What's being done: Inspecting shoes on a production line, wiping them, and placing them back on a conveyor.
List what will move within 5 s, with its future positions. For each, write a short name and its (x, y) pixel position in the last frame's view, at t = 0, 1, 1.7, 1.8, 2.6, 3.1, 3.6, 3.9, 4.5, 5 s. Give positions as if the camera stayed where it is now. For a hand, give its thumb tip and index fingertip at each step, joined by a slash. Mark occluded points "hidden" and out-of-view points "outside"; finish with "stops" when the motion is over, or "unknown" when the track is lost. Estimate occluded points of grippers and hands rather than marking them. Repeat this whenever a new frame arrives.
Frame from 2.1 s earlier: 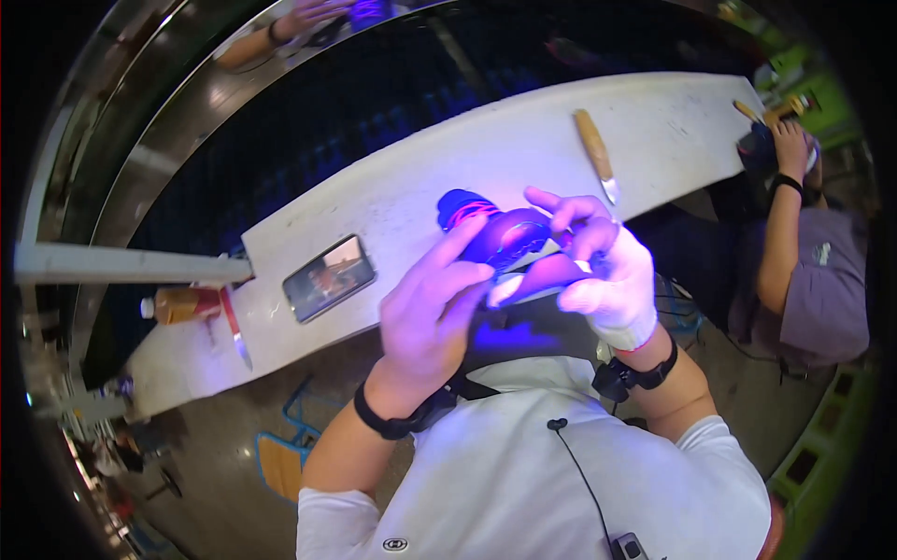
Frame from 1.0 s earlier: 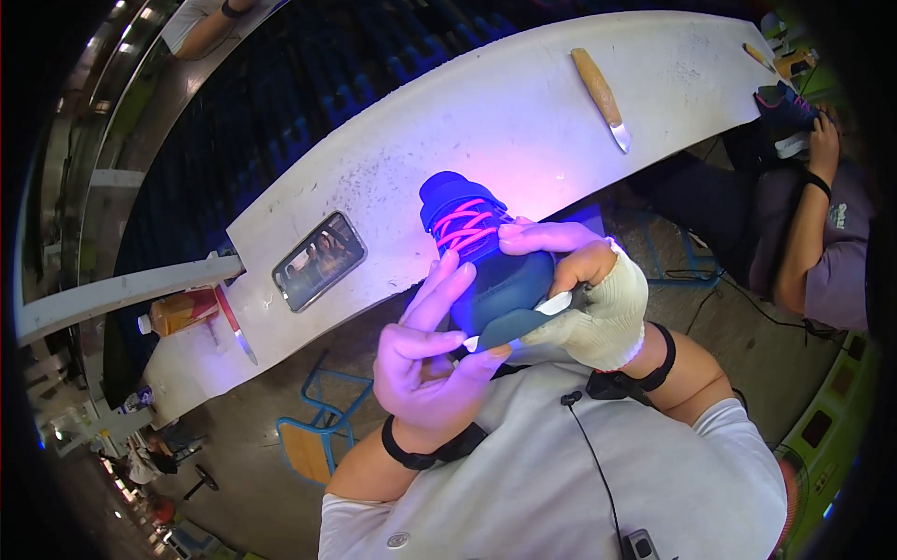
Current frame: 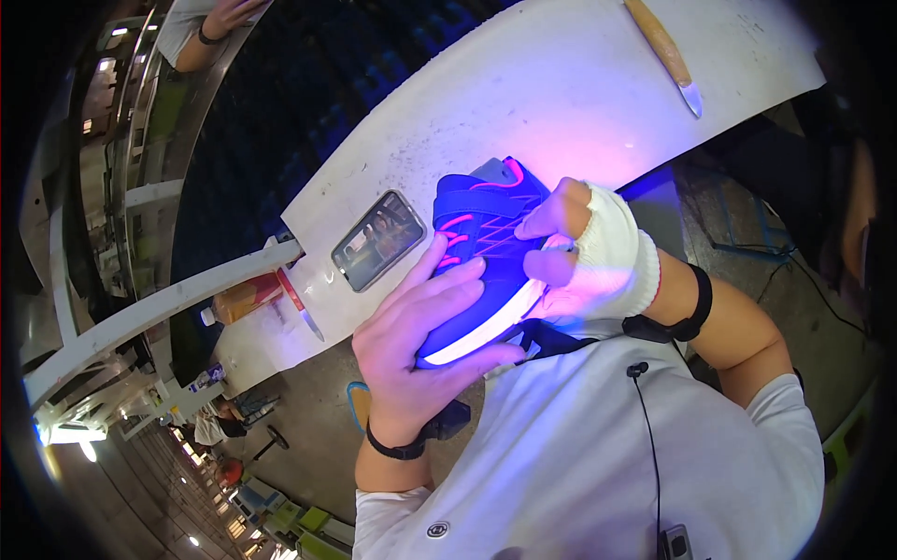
navy sneaker with pink laces: (484, 259) (484, 254) (579, 209) (575, 208) (615, 206) (630, 161) (472, 125) (461, 155) (453, 153) (636, 218)
left hand: (525, 348)/(483, 284) (481, 344)/(440, 241) (620, 267)/(579, 237) (624, 269)/(581, 241) (635, 268)/(597, 239) (619, 213)/(615, 171) (520, 195)/(437, 51) (497, 200)/(451, 115) (497, 171)/(428, 141) (620, 272)/(582, 177)
right hand: (530, 309)/(542, 264) (528, 277)/(547, 236) (609, 346)/(620, 210) (611, 348)/(620, 207) (677, 289)/(703, 228) (661, 215)/(672, 152) (587, 120)/(555, 63) (477, 76)/(449, 58) (400, 86)/(398, 90) (666, 239)/(589, 138)

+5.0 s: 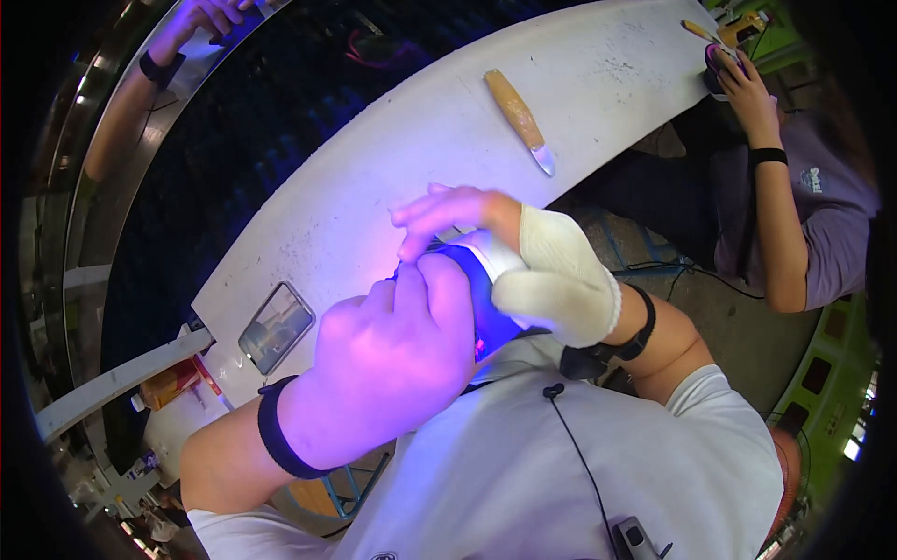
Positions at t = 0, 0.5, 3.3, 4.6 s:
navy sneaker with pink laces: (474, 291) (355, 343) hidden hidden
navy sneaker with pink laces: hidden hidden (394, 229) (381, 304)
left hand: (479, 333)/(427, 263) (377, 387)/(323, 343) (372, 277)/(335, 243) (407, 351)/(380, 343)
right hand: (480, 312)/(425, 233) (408, 367)/(385, 265) outside (431, 352)/(450, 311)

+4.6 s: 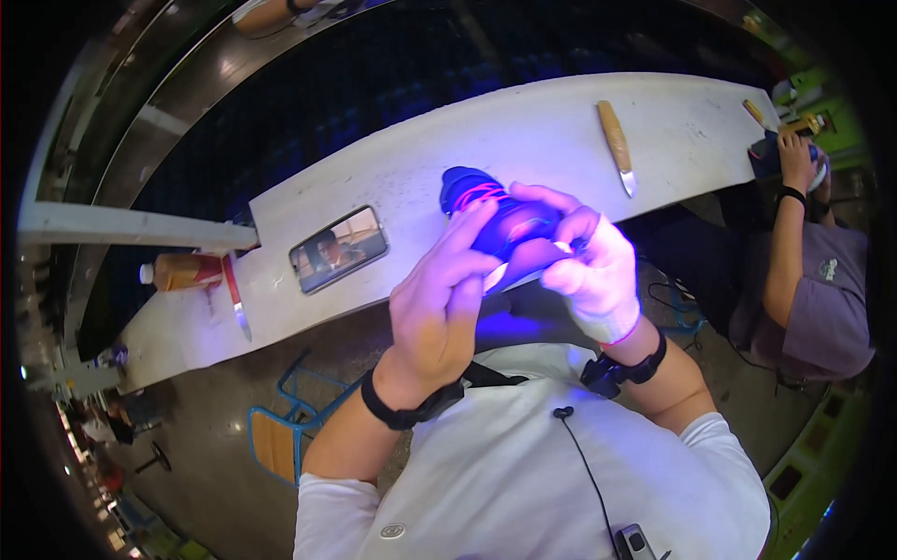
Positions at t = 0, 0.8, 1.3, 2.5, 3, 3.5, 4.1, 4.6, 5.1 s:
navy sneaker with pink laces: (502, 227) (496, 256) (450, 260) (418, 270) (534, 226) (509, 238) (540, 233) (567, 220) (533, 204)
left hand: (502, 282)/(489, 262) (508, 336)/(458, 279) (459, 338)/(436, 277) (434, 309)/(375, 256) (522, 299)/(525, 247) (556, 301)/(523, 283) (569, 302)/(536, 269) (551, 255)/(551, 226) (539, 250)/(522, 142)
right hand: (540, 278)/(558, 252) (510, 328)/(548, 293) (483, 309)/(489, 273) (445, 287)/(438, 265) (563, 324)/(573, 223) (534, 341)/(539, 243) (561, 298)/(590, 260) (599, 261)/(606, 215) (612, 190)/(575, 151)

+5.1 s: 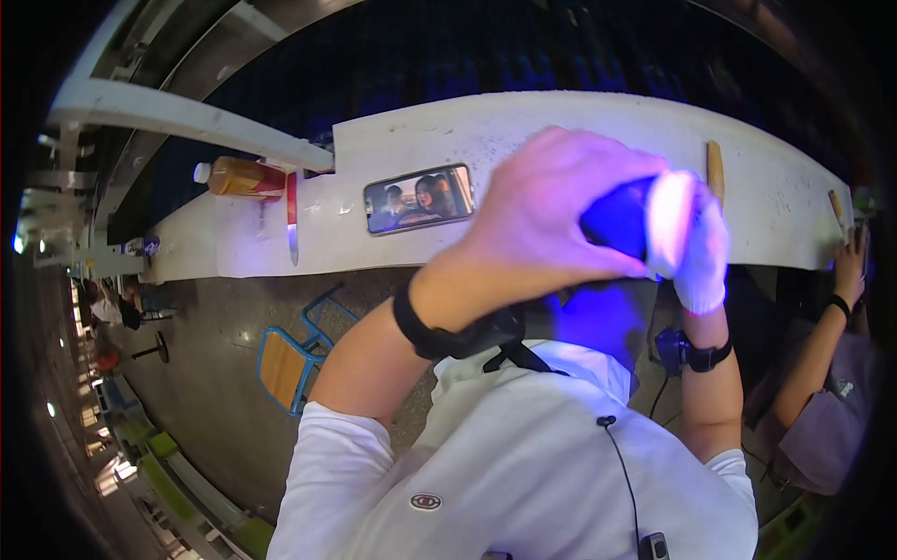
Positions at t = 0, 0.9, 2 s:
navy sneaker with pink laces: (634, 221) (617, 175) (537, 235)
left hand: (631, 270)/(654, 163) (633, 210)/(584, 144) (527, 281)/(502, 210)
right hand: (707, 236)/(679, 182) (631, 109)/(613, 111) (561, 279)/(586, 209)

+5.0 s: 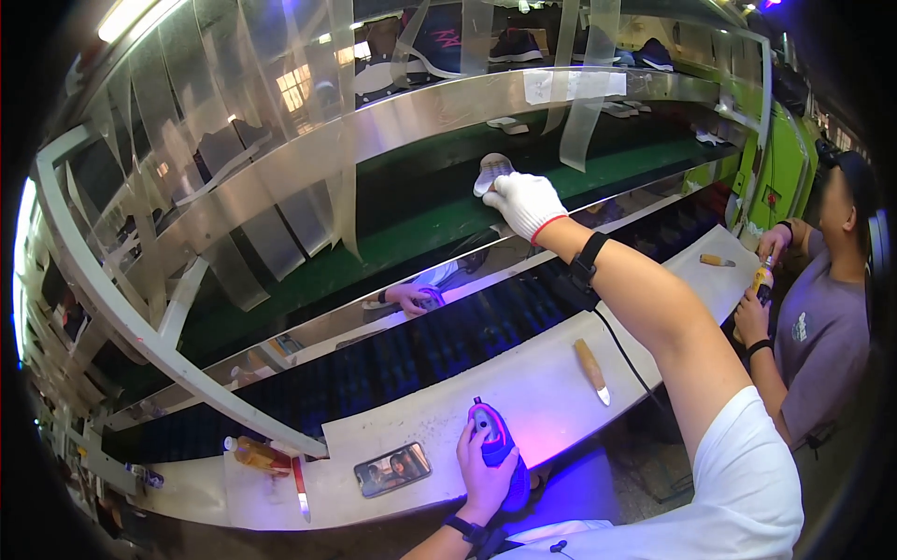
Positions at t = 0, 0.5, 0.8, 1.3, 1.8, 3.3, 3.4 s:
navy sneaker with pink laces: (498, 451) (505, 440) (508, 440) (528, 445) (524, 463) (467, 486) (467, 487)
white and gray shoe sole: (492, 176) (571, 397) (579, 417) (546, 465) (538, 491) (483, 509) (483, 510)
left hand: (516, 452)/(484, 427) (504, 487)/(518, 471) (494, 441)/(481, 418) (533, 478)/(520, 467) (536, 507)/(502, 494) (476, 522)/(443, 478) (478, 520)/(442, 479)
right hand: (491, 203)/(502, 201) (579, 379)/(579, 364) (594, 410)/(591, 402) (551, 468)/(564, 453) (540, 506)/(561, 475) (492, 507)/(495, 493) (492, 505)/(494, 493)

